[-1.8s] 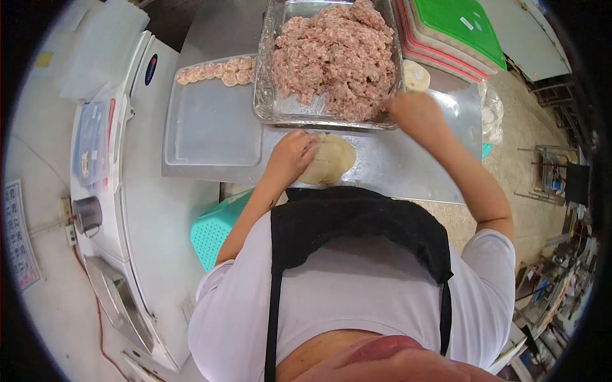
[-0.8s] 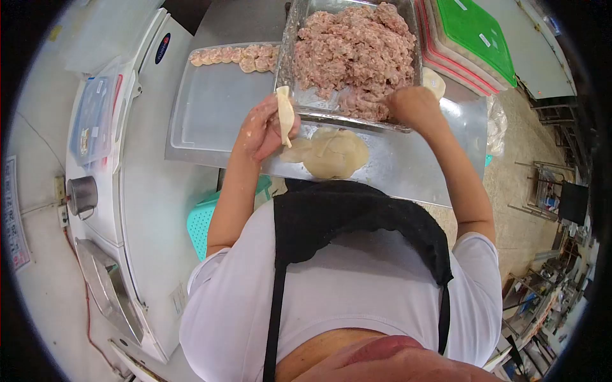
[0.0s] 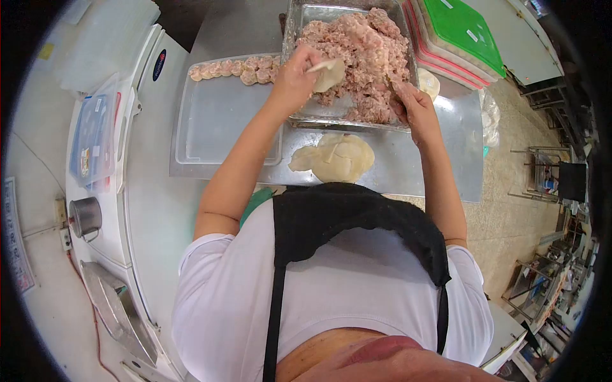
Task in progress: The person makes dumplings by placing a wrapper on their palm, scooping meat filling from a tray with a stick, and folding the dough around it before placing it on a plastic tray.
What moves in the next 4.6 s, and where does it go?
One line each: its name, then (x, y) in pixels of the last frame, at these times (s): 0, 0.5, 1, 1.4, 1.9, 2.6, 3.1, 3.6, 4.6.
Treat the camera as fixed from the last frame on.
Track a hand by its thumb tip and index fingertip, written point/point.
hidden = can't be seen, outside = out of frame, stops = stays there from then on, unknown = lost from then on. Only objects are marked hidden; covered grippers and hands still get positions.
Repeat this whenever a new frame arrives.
wooden spreading stick: (386, 71) (374, 79) (405, 51) (389, 78) (391, 76) (372, 73) (348, 96) (383, 106) (343, 87)
round dumpling wrapper: (328, 74) (334, 70) (365, 47) (372, 72) (357, 64) (316, 76) (217, 92) (235, 75) (235, 77)
left hand: (324, 73)/(321, 64) (295, 52)/(328, 42) (360, 36)/(355, 30) (385, 82)/(380, 60) (377, 77)/(361, 63) (335, 91)/(319, 62) (226, 100)/(219, 81) (241, 78)/(223, 57) (236, 82)/(230, 65)
right hand: (392, 81)/(378, 87) (402, 90)/(400, 84) (432, 72)/(421, 67) (417, 82)/(405, 75) (418, 79)/(414, 73) (404, 88)/(400, 78) (364, 114)/(363, 107) (395, 129)/(388, 134) (368, 90)/(375, 91)

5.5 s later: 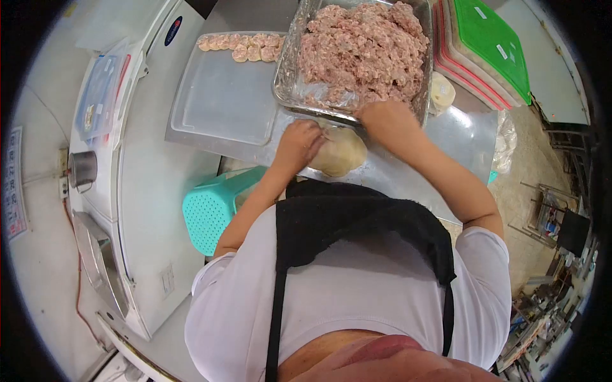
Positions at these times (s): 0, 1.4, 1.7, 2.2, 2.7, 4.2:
wooden spreading stick: (340, 109) (330, 92) (327, 97) (355, 60) (338, 56) (432, 61)
round dumpling wrapper: (330, 145) (312, 139) (308, 134) (290, 73) (307, 43) (389, 52)
left hand: (323, 140)/(324, 128) (310, 128)/(312, 124) (310, 119)/(310, 120) (288, 65)/(306, 60) (265, 26)/(306, 21) (405, 71)/(394, 39)
right hand: (373, 112)/(376, 111) (350, 93)/(365, 97) (348, 96)/(362, 106) (369, 76)/(367, 90) (367, 82)/(378, 83) (463, 84)/(455, 76)

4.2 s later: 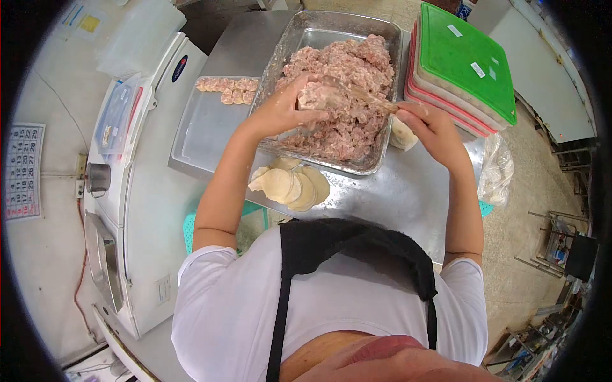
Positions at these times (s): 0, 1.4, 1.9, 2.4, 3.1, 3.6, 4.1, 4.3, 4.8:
wooden spreading stick: (364, 97) (351, 100) (345, 101) (291, 134) (247, 124) (257, 128) (286, 134) (342, 149) (288, 154)
round dumpling wrapper: (317, 97) (303, 102) (293, 98) (250, 99) (242, 113) (256, 116) (248, 122) (225, 124) (207, 95)
left hand: (330, 113)/(324, 83) (320, 126)/(308, 88) (310, 114)/(298, 84) (269, 108)/(265, 100) (243, 136)/(251, 111) (266, 133)/(270, 110) (262, 143)/(261, 110) (228, 141)/(230, 118) (210, 101)/(203, 85)
right hand: (399, 115)/(395, 108) (387, 119)/(383, 110) (372, 114)/(373, 105) (310, 126)/(331, 127) (269, 129)/(278, 120) (287, 137)/(296, 126) (320, 155)/(326, 143) (349, 170)/(351, 165) (289, 181)/(288, 177)

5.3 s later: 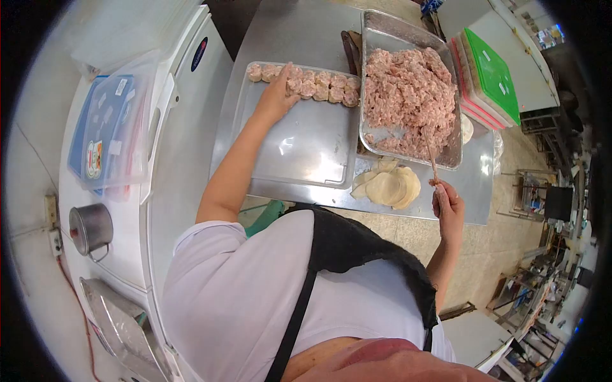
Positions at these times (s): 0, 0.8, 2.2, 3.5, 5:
wooden spreading stick: (433, 162) (444, 141) (429, 118) (422, 133) (423, 124)
round dumpling wrapper: hidden hidden (409, 171) (367, 168) (411, 116)
left hand: (297, 94)/(289, 63) (263, 135)/(255, 111) (410, 164)/(410, 161) (369, 156)/(370, 147) (386, 91)/(409, 92)
right hand: (440, 184)/(432, 180) (465, 146)/(472, 153) (441, 128)/(440, 127) (440, 138)/(440, 140) (439, 143)/(434, 135)

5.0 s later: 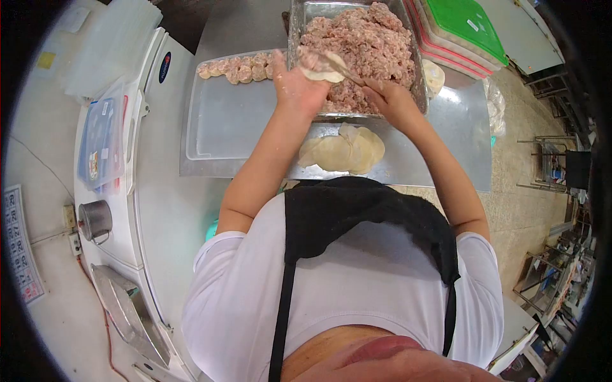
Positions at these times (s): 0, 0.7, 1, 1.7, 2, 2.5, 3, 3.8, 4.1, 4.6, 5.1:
wooden spreading stick: (344, 72) (373, 83) (362, 104) (370, 85) (372, 72) (397, 79) (398, 92) (391, 89) (390, 95) (365, 97) (427, 157)
round dumpling wrapper: (322, 66) (287, 60) (292, 83) (334, 81) (325, 73) (348, 84) (352, 87) (211, 83) (223, 78) stops
left hand: (278, 50)/(316, 43) (268, 51)/(286, 41) (309, 92)/(286, 47) (352, 96)/(352, 79) (342, 80)/(335, 68) (376, 95)/(368, 62) (380, 106)/(368, 85) (219, 86)/(202, 73) (226, 81)/(207, 61) (213, 106)/(195, 88) (249, 235)/(244, 230)
right hand: (368, 86)/(366, 82) (398, 87)/(402, 85) (389, 101)/(393, 105) (405, 96)/(396, 92) (402, 87)/(401, 80) (431, 97)/(422, 92) (434, 101)/(427, 90) (403, 111)/(396, 111) (397, 119)/(391, 116) (381, 133)/(373, 124) (446, 179)/(435, 171)

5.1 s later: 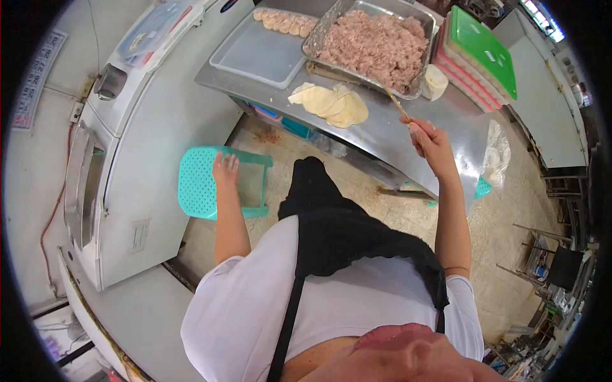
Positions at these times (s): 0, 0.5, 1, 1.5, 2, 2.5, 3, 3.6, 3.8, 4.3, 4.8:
wooden spreading stick: (394, 100) (413, 98) (411, 69) (412, 56) (412, 58) (422, 56) (381, 30) (384, 42) stops
round dumpling wrapper: hidden hidden hidden hidden hidden hidden (321, 101) (321, 101) (330, 103) (329, 101) (336, 95)
turquoise plastic stool: (207, 181) (208, 182) (208, 182) (240, 191) (273, 186) (267, 170) (265, 145) hidden hidden hidden hidden
left hand: (218, 150)/(218, 148) (213, 186)/(227, 178) (223, 192)/(233, 180) (254, 204)/(253, 203) (244, 167)/(240, 165) (264, 161)/(258, 162) (250, 150)/(260, 148) (298, 91)/(305, 88) (327, 101)/(330, 93) (335, 93)/(339, 88) (340, 93)/(348, 85)
right hand: (409, 126)/(401, 121) (429, 114)/(419, 112) (431, 92)/(427, 90) (434, 75)/(430, 74) (433, 75)/(429, 74) (438, 73)/(434, 72) (389, 48)/(383, 52) (391, 57)/(387, 65) (396, 61)/(393, 71) (392, 60)/(386, 68) (394, 61)/(388, 67)

